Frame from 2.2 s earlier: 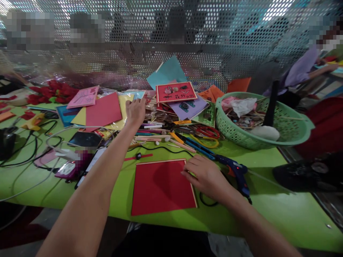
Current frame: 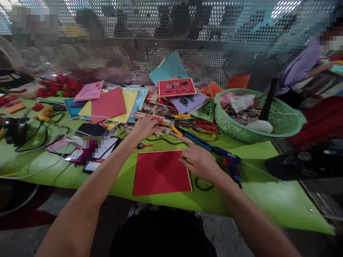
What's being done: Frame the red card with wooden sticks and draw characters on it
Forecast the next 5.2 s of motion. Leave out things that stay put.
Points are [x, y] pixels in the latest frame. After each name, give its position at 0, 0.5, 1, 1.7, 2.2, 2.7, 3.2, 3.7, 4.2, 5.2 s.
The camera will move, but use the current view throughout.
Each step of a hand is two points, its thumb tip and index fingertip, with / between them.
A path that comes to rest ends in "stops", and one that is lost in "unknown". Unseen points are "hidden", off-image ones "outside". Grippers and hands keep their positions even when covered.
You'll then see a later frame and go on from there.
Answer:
wooden stick: hidden hidden [176, 128] [189, 128] [190, 129] [189, 134] [189, 135] [185, 145] [158, 172] [162, 188]
wooden stick: hidden hidden [177, 129] [190, 130] [190, 131] [190, 135] [189, 135] [136, 157] [124, 159] [124, 159]
red chopstick wrapper: hidden hidden [168, 130] [175, 135] [158, 141] hidden hidden hidden hidden hidden
left hand: [155, 128]/[156, 126] [154, 130]/[155, 131] [170, 133]/[173, 131] [173, 137]/[172, 145] [151, 147]/[148, 154] [102, 188]/[112, 168] [172, 158]/[173, 161] [126, 175]/[130, 165] [129, 173]/[132, 162] [141, 188]/[144, 185]
right hand: [180, 159]/[184, 162] [180, 157]/[183, 160] [176, 127]/[175, 127] [173, 133]/[175, 137] [224, 112]/[218, 117] [218, 114]/[210, 121] [183, 142]/[182, 141] [181, 155]/[177, 152] [167, 176]/[165, 176] [196, 182]/[192, 181]

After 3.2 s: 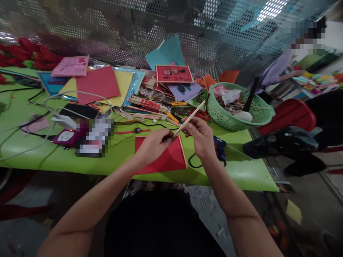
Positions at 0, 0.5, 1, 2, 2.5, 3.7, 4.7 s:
wooden stick: [190, 118] [186, 127] [157, 153] [161, 167] [164, 167] [163, 162] [163, 161]
wooden stick: [189, 118] [135, 140] [120, 143] stops
red card with stick edging: [160, 154] [160, 154] [160, 154] [160, 154] [159, 152] [160, 146] [159, 147]
left hand: [172, 139]/[173, 142] [125, 156]/[129, 148] [129, 154]/[131, 144] [140, 168]/[143, 165] [141, 170]/[145, 167] [141, 162]/[146, 159] [141, 162]/[146, 160]
right hand: [186, 122]/[183, 122] [181, 136]/[178, 134] [167, 155]/[164, 156] [191, 161]/[188, 160] [189, 162]/[186, 161] stops

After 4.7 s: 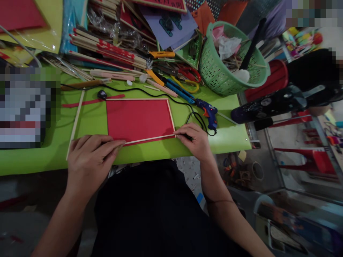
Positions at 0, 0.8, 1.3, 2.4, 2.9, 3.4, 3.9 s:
wooden stick: [147, 139] [144, 141] [143, 142] [145, 114] [159, 96] [83, 71] [78, 28]
left hand: [117, 145]/[123, 141] [119, 145]/[125, 142] [100, 152]/[103, 149] [107, 104]/[109, 108] [147, 43]/[147, 60] outside [79, 6]/[84, 23]
right hand: [178, 134]/[173, 134] [175, 139]/[166, 136] [174, 141]/[167, 137] [173, 122]/[169, 123] [162, 113]/[165, 119] [166, 65]/[160, 63] [160, 50]/[157, 49]

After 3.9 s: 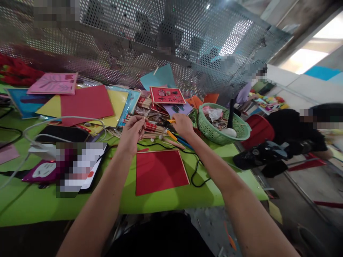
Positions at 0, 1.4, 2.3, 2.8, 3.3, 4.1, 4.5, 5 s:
wooden stick: [143, 125] [163, 134] [163, 136] [163, 137] [163, 137] [154, 136] [162, 146] [163, 186]
orange and black cutting pliers: [176, 127] [178, 132] [174, 136] [173, 137] [178, 129] [164, 126] [169, 128] [169, 128]
left hand: [146, 119]/[145, 122] [166, 132]/[166, 133] [166, 135]/[166, 136] [165, 135]/[166, 136] [163, 132]/[164, 133] [139, 117]/[134, 119] [152, 142]/[150, 142] [132, 193]/[136, 190]
right hand: [174, 121]/[172, 120] [174, 140]/[171, 133] [168, 143]/[167, 141] [168, 142]/[169, 143] [173, 132]/[175, 134] [158, 123]/[158, 120] [176, 155]/[173, 155] [178, 184]/[174, 185]

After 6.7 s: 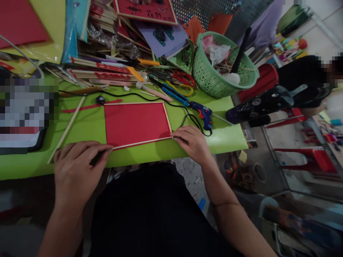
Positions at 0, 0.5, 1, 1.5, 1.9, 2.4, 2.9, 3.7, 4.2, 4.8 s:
wooden stick: [141, 143] [142, 143] [143, 145] [141, 145] [135, 123] [97, 37] [89, 49] [113, 65] stops
orange and black cutting pliers: [150, 70] [150, 70] [150, 70] [150, 70] [150, 70] [150, 70] [140, 66] [131, 59] stops
left hand: [109, 148]/[110, 147] [109, 150]/[112, 147] [103, 152]/[106, 152] [102, 152]/[103, 154] [92, 119]/[93, 111] [102, 31]/[107, 41] [91, 46]/[100, 55] [114, 61]/[123, 65] [114, 62]/[124, 63] [114, 62]/[122, 68]
right hand: [175, 137]/[170, 136] [177, 140]/[170, 138] [177, 141]/[169, 140] [171, 139]/[169, 139] [165, 132]/[165, 135] [139, 74]/[140, 62] [136, 71]/[140, 59] [131, 79]/[125, 62] [130, 78]/[122, 60] [133, 80]/[127, 65]

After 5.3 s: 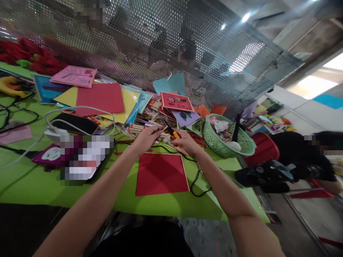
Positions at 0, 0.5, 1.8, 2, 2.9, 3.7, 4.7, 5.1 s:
wooden stick: [161, 131] [151, 127] [162, 184] [160, 190] [162, 193] [166, 191] stops
orange and black cutting pliers: [173, 132] [170, 124] [170, 127] stops
left hand: [163, 132]/[165, 134] [156, 123]/[158, 125] [133, 181]/[134, 181] [134, 190]/[136, 186] [142, 193]/[142, 194] stops
right hand: [172, 143]/[166, 135] [168, 131]/[166, 121] [177, 186]/[174, 186] [176, 190]/[172, 189] [181, 190]/[176, 187] [193, 190]/[189, 189] stops

